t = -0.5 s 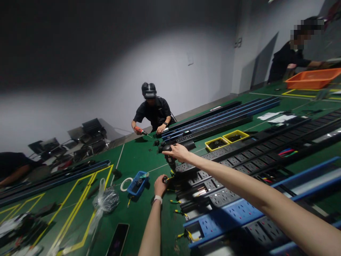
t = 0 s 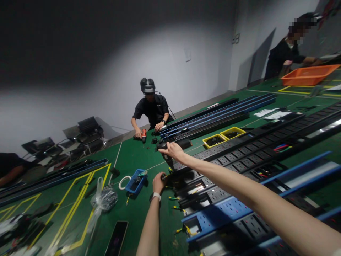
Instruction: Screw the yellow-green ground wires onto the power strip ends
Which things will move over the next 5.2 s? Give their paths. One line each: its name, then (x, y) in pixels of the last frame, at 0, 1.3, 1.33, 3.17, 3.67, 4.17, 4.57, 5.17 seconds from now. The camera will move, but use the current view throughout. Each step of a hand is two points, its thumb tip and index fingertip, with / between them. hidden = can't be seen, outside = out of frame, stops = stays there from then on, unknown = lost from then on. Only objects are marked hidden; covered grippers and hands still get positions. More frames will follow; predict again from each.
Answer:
right hand: (169, 151)/(159, 150) (161, 160)/(152, 157) (161, 161)/(152, 158) unknown

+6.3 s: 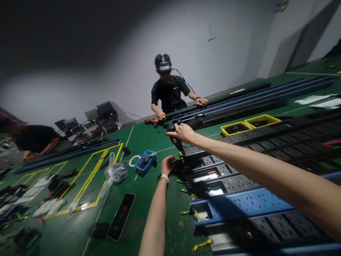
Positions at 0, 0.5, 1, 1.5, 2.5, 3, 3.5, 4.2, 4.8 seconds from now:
right hand: (179, 135)/(167, 132) (181, 140)/(167, 131) (186, 135)/(170, 130) (182, 138)/(168, 133) (177, 139)/(168, 134) (181, 135)/(168, 134) (179, 140)/(166, 134) (186, 135)/(172, 131) (182, 143)/(168, 133)

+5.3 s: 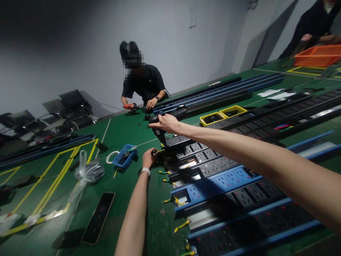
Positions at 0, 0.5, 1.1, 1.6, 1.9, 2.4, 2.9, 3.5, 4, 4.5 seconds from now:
right hand: (163, 124)/(150, 122) (168, 126)/(153, 120) (162, 125)/(149, 123) (163, 125)/(149, 123) (166, 125)/(151, 123) (159, 136)/(145, 130) (164, 130)/(148, 126) (167, 126)/(153, 123) (158, 127)/(146, 126) (160, 126)/(148, 126)

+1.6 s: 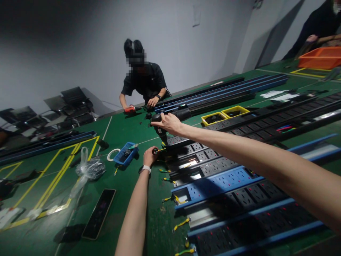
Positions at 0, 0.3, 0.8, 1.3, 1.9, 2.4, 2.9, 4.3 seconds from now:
black cordless drill: (167, 119) (169, 120) (161, 122) (164, 120) (170, 121) (165, 121) (166, 120) (218, 144)
right hand: (165, 124)/(151, 122) (168, 124)/(153, 121) (160, 135)/(146, 129) (166, 128)/(150, 125) (169, 125)/(154, 122) (160, 126)/(148, 125) (162, 125)/(149, 124) (225, 157)/(222, 131)

